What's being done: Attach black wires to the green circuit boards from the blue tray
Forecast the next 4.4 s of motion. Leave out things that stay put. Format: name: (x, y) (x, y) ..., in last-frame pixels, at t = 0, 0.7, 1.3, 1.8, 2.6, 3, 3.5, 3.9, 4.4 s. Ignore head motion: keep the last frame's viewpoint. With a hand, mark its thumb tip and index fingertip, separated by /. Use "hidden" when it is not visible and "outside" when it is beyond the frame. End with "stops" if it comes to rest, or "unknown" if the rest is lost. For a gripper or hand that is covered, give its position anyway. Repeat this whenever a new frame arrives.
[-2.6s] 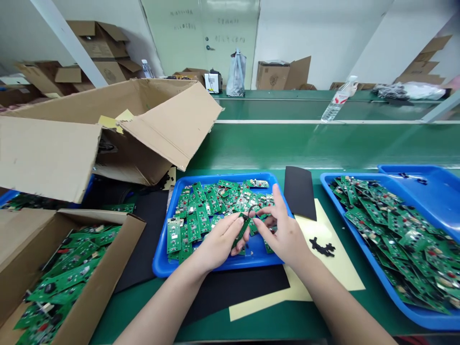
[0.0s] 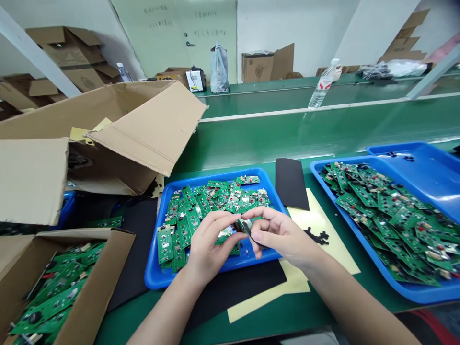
small green circuit board: (244, 227) (249, 231) (247, 240) (242, 222) (247, 229) (245, 228) (244, 228) (245, 231) (252, 236)
left hand: (244, 233)/(245, 219) (251, 247)/(250, 226) (245, 240)/(247, 217) (243, 230)/(237, 207) (231, 225)/(235, 221) (232, 223)/(230, 218) (248, 243)/(241, 222) (249, 245)/(247, 224) (252, 251)/(257, 231)
right hand: (249, 234)/(243, 221) (250, 238)/(243, 220) (259, 225)/(257, 209) (252, 232)/(251, 235) (257, 233)/(262, 244) (256, 232)/(259, 242) (247, 235)/(255, 239) (252, 233)/(257, 237) (262, 227)/(262, 231)

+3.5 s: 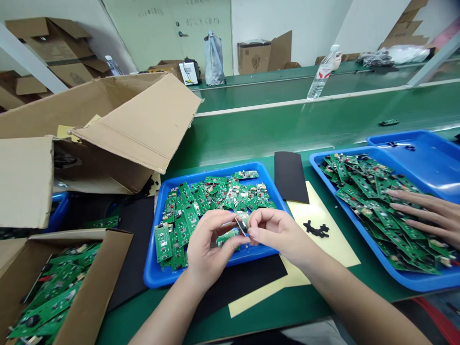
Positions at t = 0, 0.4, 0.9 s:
small green circuit board: (241, 224) (243, 228) (250, 233)
left hand: (246, 240)/(238, 219) (248, 242)/(244, 221) (250, 248)/(255, 227)
right hand: (245, 232)/(254, 235) (250, 230)/(256, 233) (260, 223)/(260, 228)

